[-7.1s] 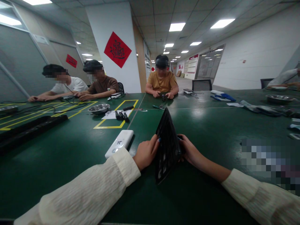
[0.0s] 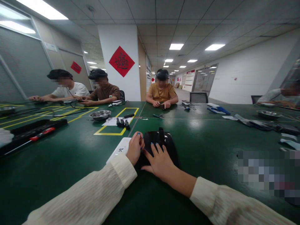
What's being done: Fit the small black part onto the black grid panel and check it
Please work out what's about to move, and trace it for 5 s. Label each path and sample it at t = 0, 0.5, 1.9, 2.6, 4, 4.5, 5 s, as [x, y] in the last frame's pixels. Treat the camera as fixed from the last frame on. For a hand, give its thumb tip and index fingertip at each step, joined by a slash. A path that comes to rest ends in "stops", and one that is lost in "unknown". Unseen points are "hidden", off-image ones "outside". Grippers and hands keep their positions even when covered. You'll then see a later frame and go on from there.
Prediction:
right hand: [141, 167]/[143, 149] [138, 182]/[141, 160] [143, 181]/[142, 167] [141, 184]/[141, 163] [141, 178]/[140, 164] stops

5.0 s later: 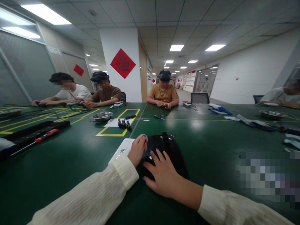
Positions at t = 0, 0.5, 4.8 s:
small black part with metal bracket: [165, 139] [165, 139] [206, 117]
left hand: [146, 137]/[146, 142] [151, 137]/[150, 139] [163, 171]/[164, 168]
right hand: [143, 180]/[143, 165] [145, 178]/[145, 163] [210, 124]/[203, 120]

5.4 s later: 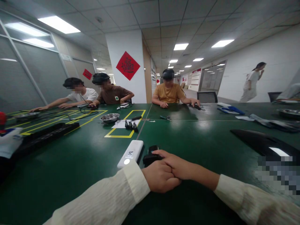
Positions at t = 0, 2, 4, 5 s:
black glossy panel with grid underside: [267, 145] hidden [183, 168] [183, 168]

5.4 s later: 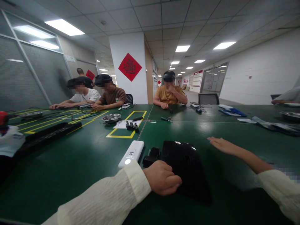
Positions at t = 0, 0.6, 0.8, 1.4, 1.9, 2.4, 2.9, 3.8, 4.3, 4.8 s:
small black part with metal bracket: [152, 157] [152, 157] [152, 157] [152, 157] [152, 157] [152, 157] [159, 160] [166, 150] [182, 144] [184, 146]
left hand: [177, 185]/[179, 184] [160, 148]/[159, 139] [161, 150]/[162, 145] [166, 152]/[164, 147] [155, 141]/[158, 144] [155, 140]/[153, 141] [151, 135]/[152, 139] unknown

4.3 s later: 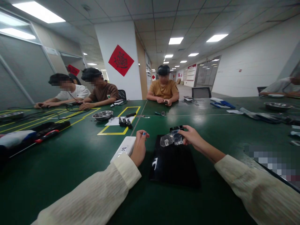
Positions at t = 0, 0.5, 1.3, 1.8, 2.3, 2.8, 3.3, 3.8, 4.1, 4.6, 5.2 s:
left hand: [144, 134]/[146, 134] [146, 135]/[148, 136] [148, 135]/[150, 137] [152, 142]/[150, 137] [155, 145]/[155, 142] [156, 147]/[157, 144] [158, 147]/[162, 151] [162, 165]/[168, 163] [161, 157]/[163, 171] [157, 146]/[157, 155] [149, 137]/[148, 145]
right hand: [178, 130]/[179, 128] [178, 136]/[182, 132] [186, 125]/[187, 127] [187, 133]/[193, 139] [189, 136]/[190, 138] [185, 134]/[189, 136] [182, 130]/[185, 136] [166, 164]/[168, 165] [165, 163]/[166, 164] [171, 143]/[174, 138] [177, 138]/[175, 133]

